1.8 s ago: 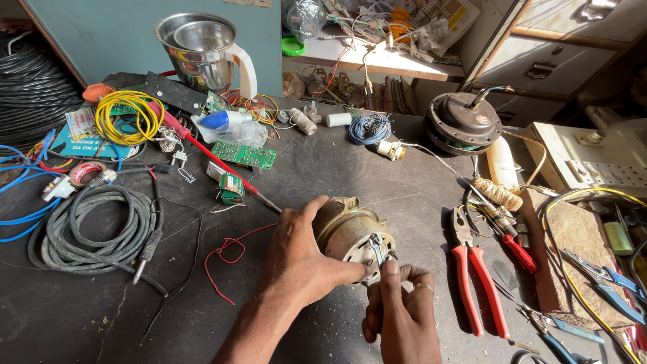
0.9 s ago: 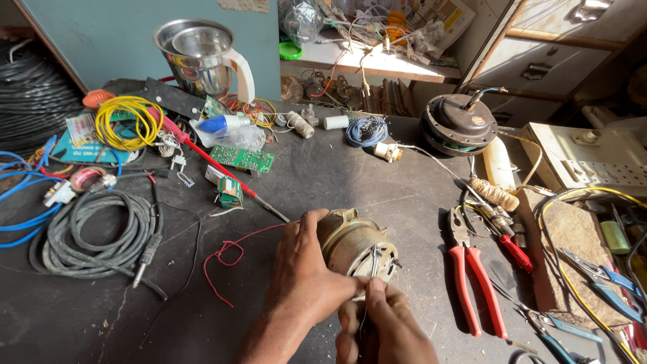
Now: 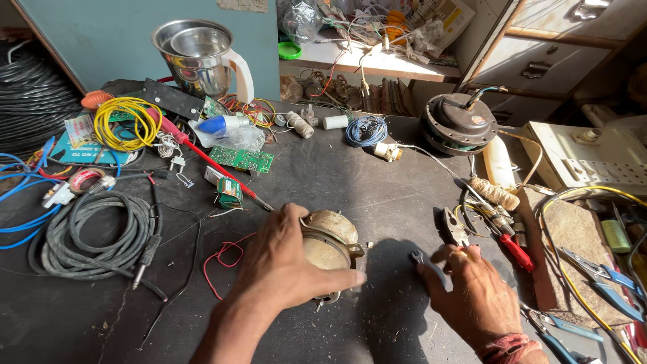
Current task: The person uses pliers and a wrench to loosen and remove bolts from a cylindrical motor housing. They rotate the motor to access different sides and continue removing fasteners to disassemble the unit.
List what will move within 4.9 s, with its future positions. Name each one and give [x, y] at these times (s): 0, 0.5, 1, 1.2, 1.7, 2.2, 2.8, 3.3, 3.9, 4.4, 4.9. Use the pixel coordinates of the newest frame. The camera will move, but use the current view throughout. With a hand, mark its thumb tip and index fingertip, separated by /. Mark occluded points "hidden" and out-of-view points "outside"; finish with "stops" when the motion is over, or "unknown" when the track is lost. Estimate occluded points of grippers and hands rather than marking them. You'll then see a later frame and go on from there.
beige cylindrical motor: [326, 251] [328, 277] [328, 275] [327, 275] [330, 277] stops
small steel wrench: [433, 268] [423, 263] [412, 257] stops
left hand: [353, 284]/[296, 214] [312, 316]/[341, 222] [311, 319]/[331, 223] [310, 317]/[327, 237] [312, 317]/[325, 242] [312, 318]/[327, 244] [311, 315]/[323, 240] stops
right hand: [421, 268]/[435, 261] [382, 279]/[365, 266] [389, 258]/[399, 304] [386, 276]/[383, 298] [386, 266]/[400, 301] [395, 263]/[408, 310] [390, 286]/[391, 285] [397, 277]/[397, 289] [382, 280]/[384, 284] [394, 272]/[407, 308] [389, 276]/[397, 302]

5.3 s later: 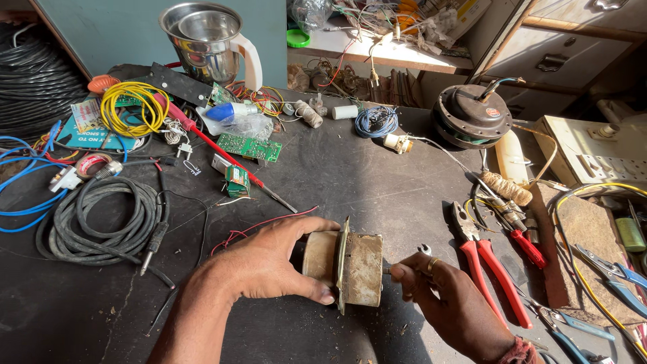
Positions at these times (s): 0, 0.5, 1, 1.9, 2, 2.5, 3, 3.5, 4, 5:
right hand: [401, 278]/[395, 278] [395, 269]/[399, 288] [398, 279]/[402, 274] [408, 272]/[399, 277] [406, 275]/[399, 268] [399, 273]/[402, 287] [400, 274]/[407, 298] [396, 276]/[389, 285] [397, 269]/[395, 274] [421, 252]/[416, 288]

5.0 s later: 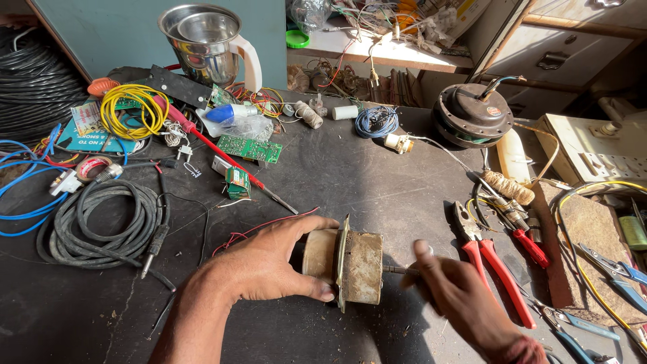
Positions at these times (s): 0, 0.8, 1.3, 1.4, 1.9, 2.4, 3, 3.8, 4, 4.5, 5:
beige cylindrical motor: [344, 265] [341, 238] [341, 239] [341, 236] [337, 240] [342, 256] [344, 260] stops
red-handled pliers: [482, 257] [479, 263] [458, 266] [465, 261] [463, 260] [470, 261] stops
left hand: [326, 302]/[337, 223] [336, 273]/[320, 204] [334, 275]/[319, 206] [336, 273]/[318, 202] [329, 275]/[319, 205] [325, 295]/[329, 216] [327, 298]/[333, 222] stops
right hand: [422, 252]/[418, 288] [464, 285]/[501, 259] [445, 282]/[446, 285] [446, 268]/[436, 260] [445, 276]/[469, 262] [405, 270]/[399, 265] [408, 258]/[414, 291] [406, 261]/[408, 293] [399, 268]/[399, 265] [407, 264]/[403, 277] [407, 255]/[411, 289]

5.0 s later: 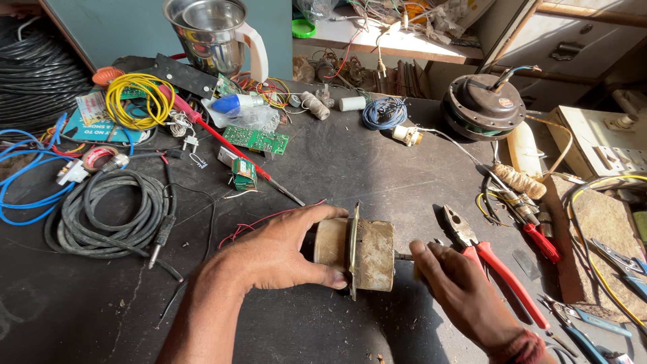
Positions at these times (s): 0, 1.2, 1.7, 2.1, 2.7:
beige cylindrical motor: [355, 253] [355, 251] [403, 247] [401, 244] [393, 244]
left hand: [340, 290]/[343, 213] [340, 293]/[342, 212] [375, 302]/[355, 227] [389, 294]/[366, 192] [348, 224]/[350, 203]
right hand: [418, 249]/[420, 284] [426, 264]/[425, 274] [424, 232]/[432, 224] [459, 234]/[434, 217] [432, 271]/[428, 268]

